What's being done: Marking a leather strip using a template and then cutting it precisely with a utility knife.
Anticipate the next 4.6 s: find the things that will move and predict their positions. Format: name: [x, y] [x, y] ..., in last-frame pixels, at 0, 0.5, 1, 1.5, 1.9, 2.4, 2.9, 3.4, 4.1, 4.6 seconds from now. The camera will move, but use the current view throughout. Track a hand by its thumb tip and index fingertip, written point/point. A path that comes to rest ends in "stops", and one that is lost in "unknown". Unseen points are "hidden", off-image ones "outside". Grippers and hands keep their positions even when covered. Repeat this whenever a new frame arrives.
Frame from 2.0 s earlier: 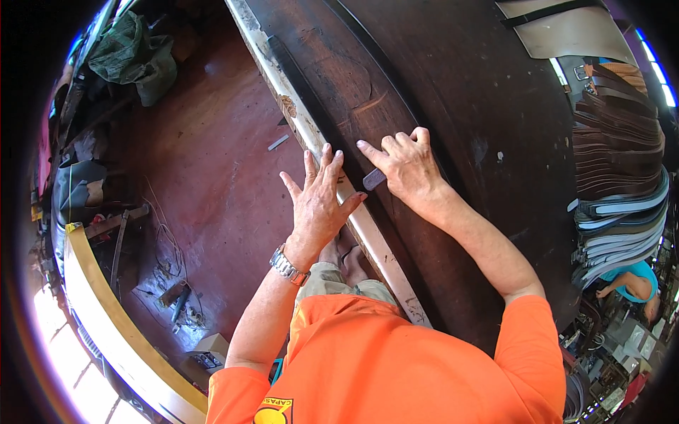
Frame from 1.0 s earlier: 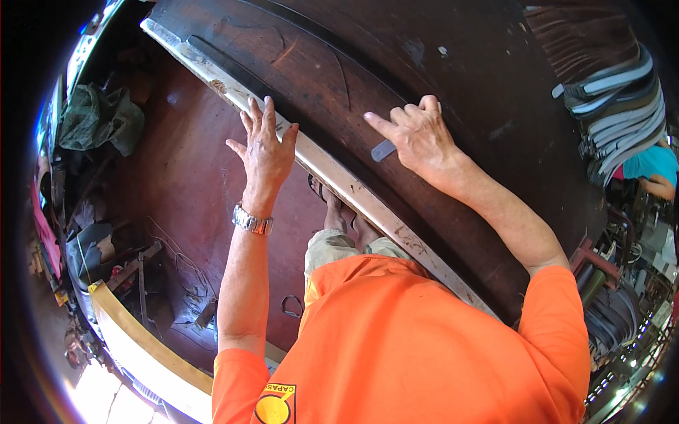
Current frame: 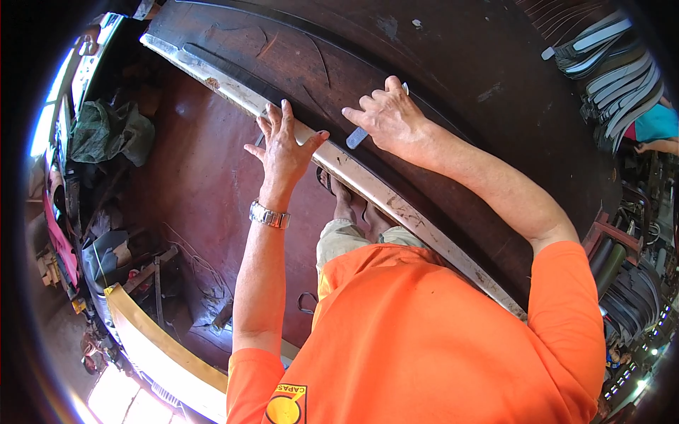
utility knife with flat grey handle: [362, 134] [349, 129] [391, 114] [456, 120] [465, 125] [506, 154] [486, 187] [474, 216] [470, 226] [466, 221]
long thin leather trimming: [316, 103] [351, 121] [382, 139] [428, 137] [434, 136] [448, 130] [430, 124] stops
left hand: [329, 135]/[283, 104] [319, 135]/[287, 104] [318, 137]/[290, 104] [319, 136]/[288, 102] [365, 156]/[329, 115] [352, 155]/[318, 115] [412, 209]/[368, 182] [440, 232]/[405, 205] [443, 232]/[414, 204] [444, 235]/[416, 204]
right hand: [372, 117]/[346, 107] [360, 114]/[340, 112] [408, 104]/[398, 104] [473, 110]/[463, 108] [483, 119]/[474, 115] [492, 145]/[496, 131] [474, 174]/[471, 166] [467, 208]/[472, 210] [462, 223]/[464, 217] [455, 219]/[457, 211]

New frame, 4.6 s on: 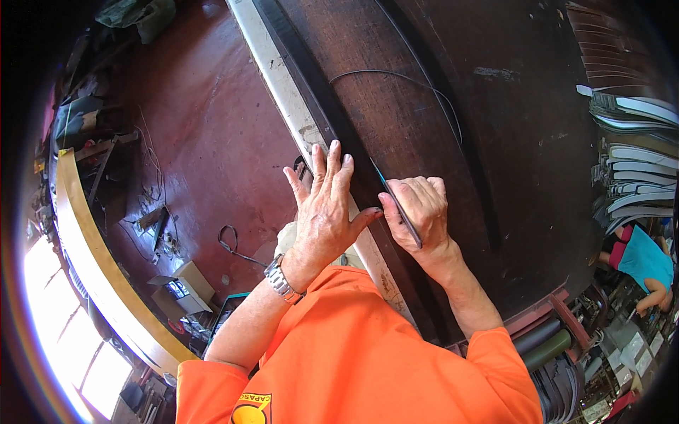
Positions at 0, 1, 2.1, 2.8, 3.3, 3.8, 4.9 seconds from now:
utility knife with flat grey handle: [397, 204] [397, 195] [394, 188] [388, 174] [387, 170] [381, 160] [355, 110]
left hand: [367, 212]/[346, 156] [373, 219]/[351, 163] [361, 193]/[347, 146] unknown
right hand: [384, 194]/[391, 187] [382, 184]/[386, 177] [377, 176]/[383, 169] [372, 161]/[378, 155] [371, 157]/[376, 153] [364, 146]/[371, 142] [340, 97]/[349, 101]

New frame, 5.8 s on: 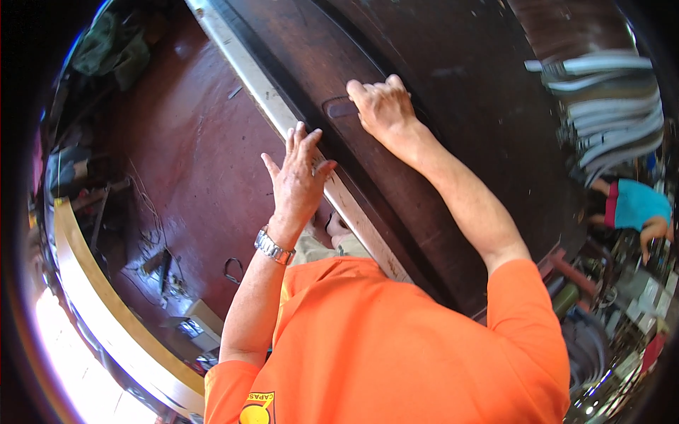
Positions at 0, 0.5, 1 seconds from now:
long thin leather trimming: [337, 100] [433, 83] hidden
left hand: [332, 164]/[317, 130] [333, 169]/[341, 138] [342, 177]/[356, 153]
right hand: [364, 99]/[358, 93] [475, 108]/[497, 97] [535, 242]/[547, 233]

